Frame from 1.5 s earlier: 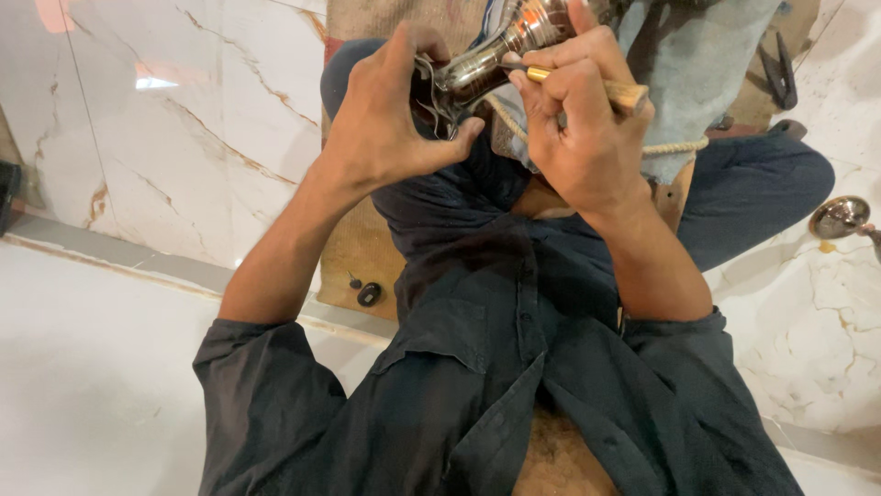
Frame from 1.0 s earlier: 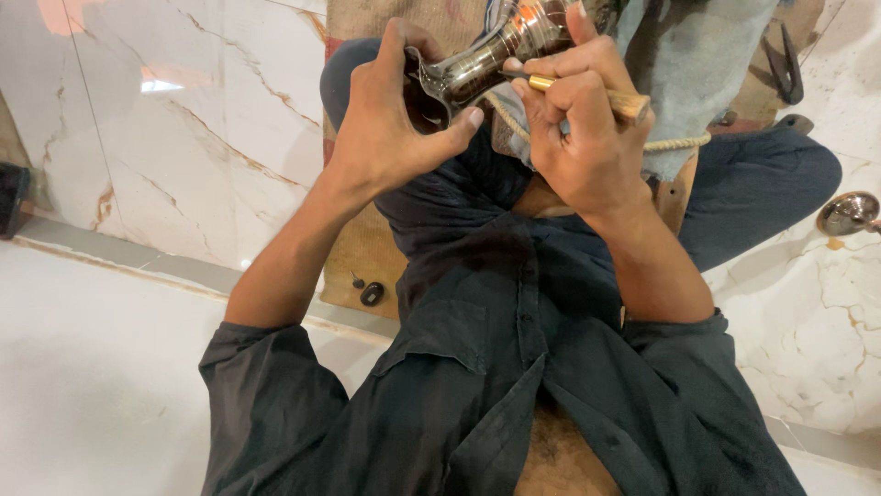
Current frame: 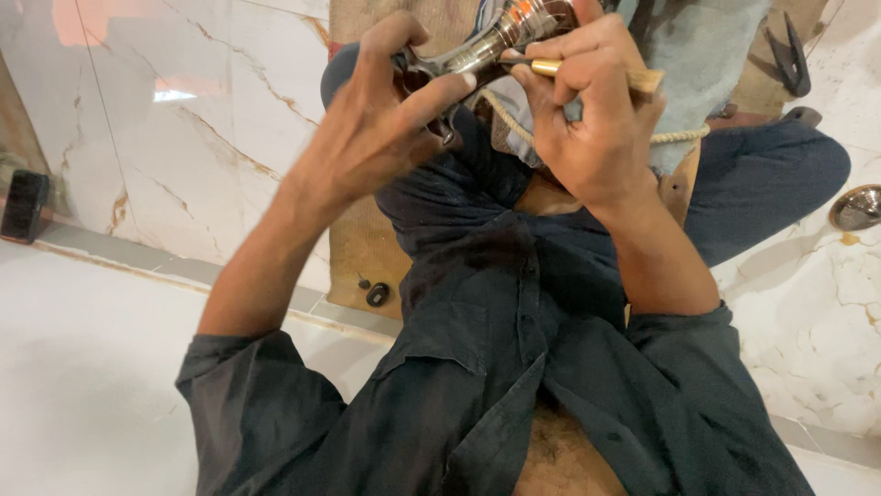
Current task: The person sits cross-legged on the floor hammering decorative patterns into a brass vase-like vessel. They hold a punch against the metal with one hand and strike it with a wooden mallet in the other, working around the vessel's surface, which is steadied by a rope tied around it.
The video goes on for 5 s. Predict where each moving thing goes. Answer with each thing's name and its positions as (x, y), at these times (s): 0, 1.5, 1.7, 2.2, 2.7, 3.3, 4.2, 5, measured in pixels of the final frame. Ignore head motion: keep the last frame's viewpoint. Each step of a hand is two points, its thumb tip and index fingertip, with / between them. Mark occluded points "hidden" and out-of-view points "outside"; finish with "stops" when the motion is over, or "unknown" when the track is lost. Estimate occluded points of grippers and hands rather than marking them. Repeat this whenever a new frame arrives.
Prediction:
engraved brass vase: (493, 44) (493, 49) (489, 44) (499, 37) (499, 33) (505, 30) stops
wooden-handled engraving punch: (578, 72) (583, 78) (581, 66) (586, 77) (587, 69) (588, 62) (593, 69) (601, 66)
left hand: (452, 140)/(449, 80) (472, 127)/(420, 53) (469, 128)/(417, 52) (479, 110)/(415, 49) (475, 86)/(420, 49) (443, 110)/(445, 74) (476, 122)/(434, 57) (484, 114)/(424, 48)

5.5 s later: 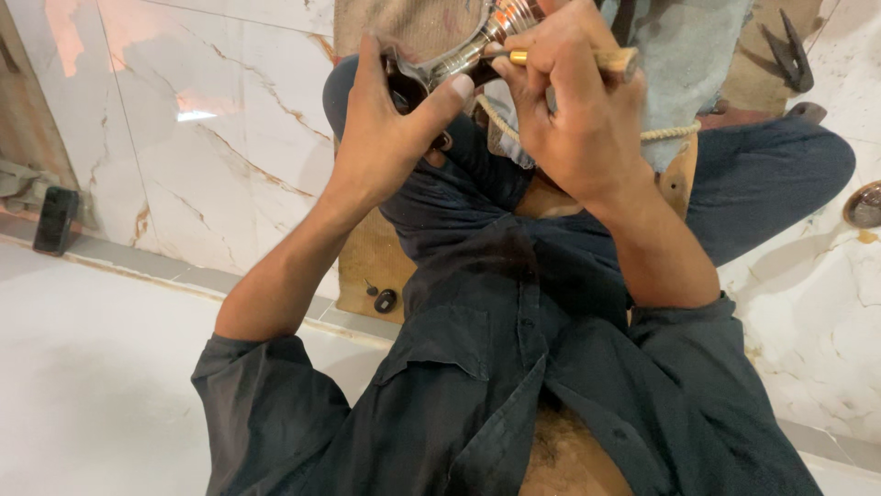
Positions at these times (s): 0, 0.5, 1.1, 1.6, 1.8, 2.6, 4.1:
engraved brass vase: (489, 39) (495, 37) (531, 37) outside outside stops
wooden-handled engraving punch: (567, 59) (570, 69) (669, 140) (644, 159) (652, 176) (733, 132) hidden
beige rope: (661, 134) (661, 134) (661, 134) (661, 134) (661, 134) (648, 92) (706, 107)
left hand: (463, 88)/(410, 54) (445, 67)/(426, 67) (420, 71)/(457, 100) (618, 27)/(676, 55) (596, 80)/(622, 106) (601, 87)/(620, 66) (671, 88)/(692, 53)
right hand: (498, 65)/(541, 88) (498, 78)/(533, 99) (596, 122)/(626, 134) (628, 146)/(654, 122) (635, 147)/(653, 128) (661, 96)/(675, 90) (629, 174)/(748, 156)

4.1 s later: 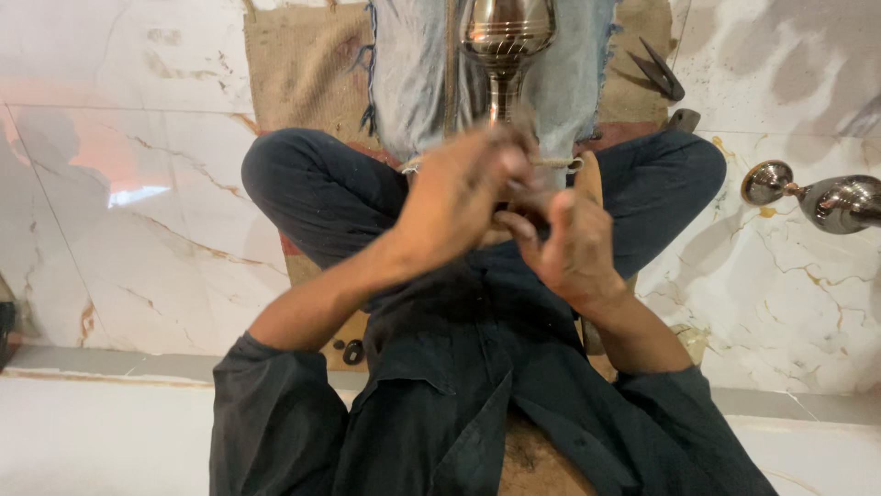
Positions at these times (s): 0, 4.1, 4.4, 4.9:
long wooden mallet: (540, 200) (765, 47) (846, 31) (778, 19)
left hand: (516, 150)/(527, 120) (521, 71)/(504, 59) (518, 67)/(499, 55) (500, 77)/(489, 45)
right hand: (518, 215)/(583, 200) (793, 98)/(808, 83) (798, 89)/(819, 65) (814, 87)/(848, 44)

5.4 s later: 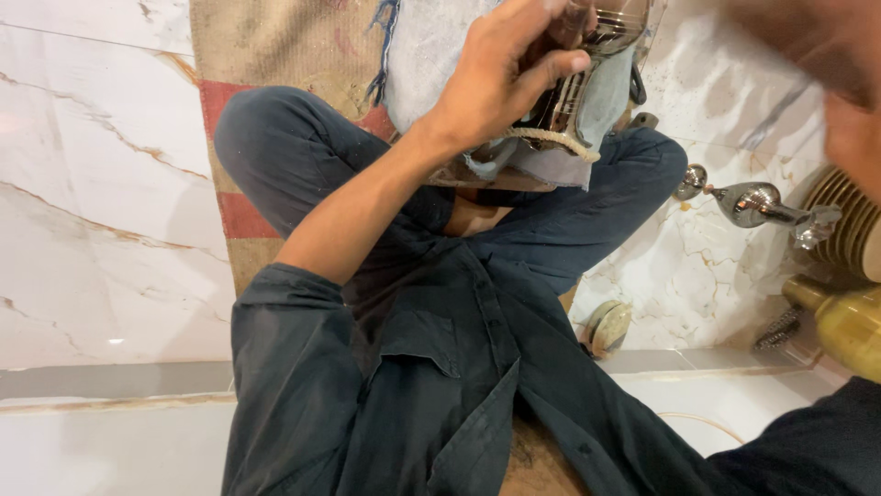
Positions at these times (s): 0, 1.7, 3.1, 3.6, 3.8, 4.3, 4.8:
long wooden mallet: (798, 34) (750, 114) hidden hidden (800, 83) hidden hidden
left hand: (582, 63)/(579, 22) (600, 63)/(594, 50) unknown
right hand: (783, 105)/(823, 62) (739, 138)/(755, 126) (767, 124)/(768, 131) (783, 113)/(791, 113) (779, 115)/(790, 113) (772, 110)/(790, 100) (778, 106)/(802, 89)

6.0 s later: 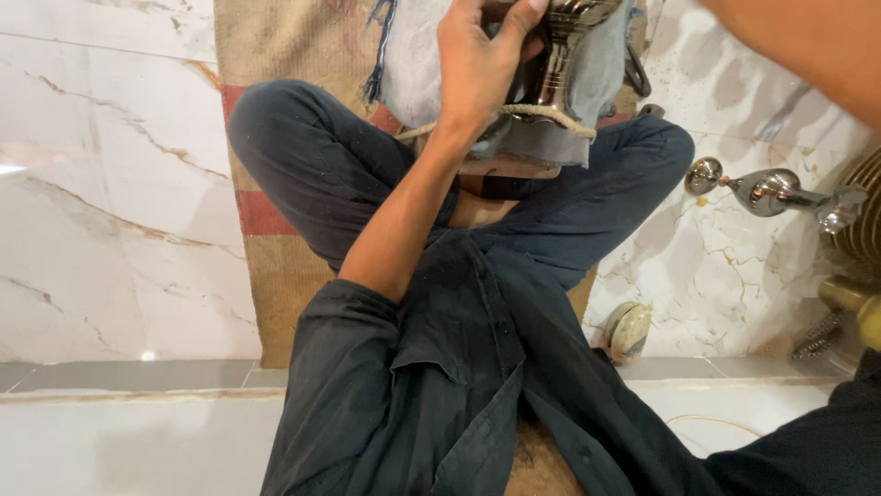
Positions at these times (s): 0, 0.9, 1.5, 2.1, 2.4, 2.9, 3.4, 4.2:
engraved brass vase: (567, 30) (567, 30) (559, 21) (553, 15) (563, 10) (565, 7) (567, 76) (567, 76)
wooden-handled engraving punch: hidden hidden hidden (494, 123) (493, 140) (516, 135) (529, 156) (631, 9)
long wooden mallet: hidden hidden (656, 104) (644, 87) (649, 82) (645, 85) (714, 120) (706, 98)
left hand: outside/(529, 2) (491, 8)/outside (510, 107)/(517, 136) (531, 127)/(536, 137) (520, 138)/(528, 168) (557, 130)/(557, 132) (553, 141)/(545, 115) (616, 34)/outside
right hand: (753, 55)/(793, 8) (749, 64)/outside (580, 152)/(627, 88) (573, 133)/(612, 95) (581, 129)/(621, 87) (579, 144)/(610, 102) (639, 154)/(686, 133) (630, 152)/(689, 113)

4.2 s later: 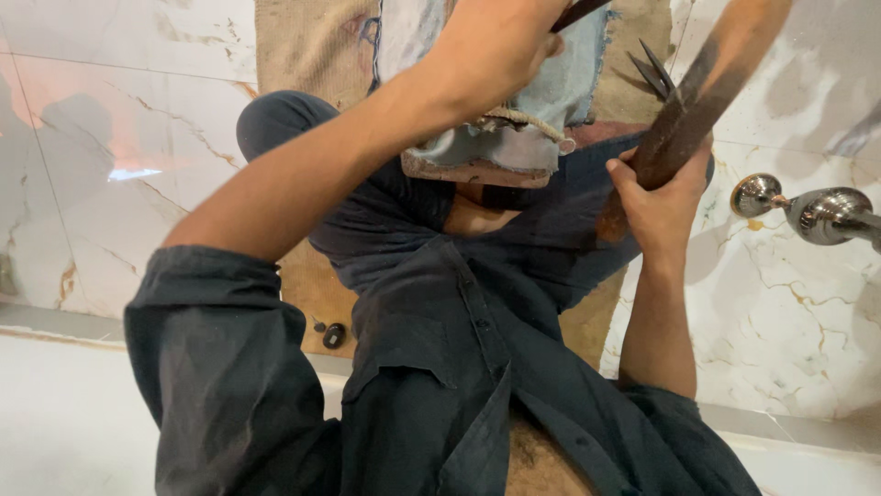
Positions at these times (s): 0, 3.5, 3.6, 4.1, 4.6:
wooden-handled engraving punch: (575, 14) (509, 8) (503, 8) (484, 7) outside
long wooden mallet: (699, 103) (850, 12) (747, 10) (877, 27) outside
left hand: (564, 40)/outside (518, 35)/outside (513, 37)/(503, 8) (496, 34)/outside (482, 29)/outside
right hand: (617, 163)/(681, 120) (794, 59)/(838, 23) (776, 48)/outside (805, 67)/(824, 53) (774, 25)/outside

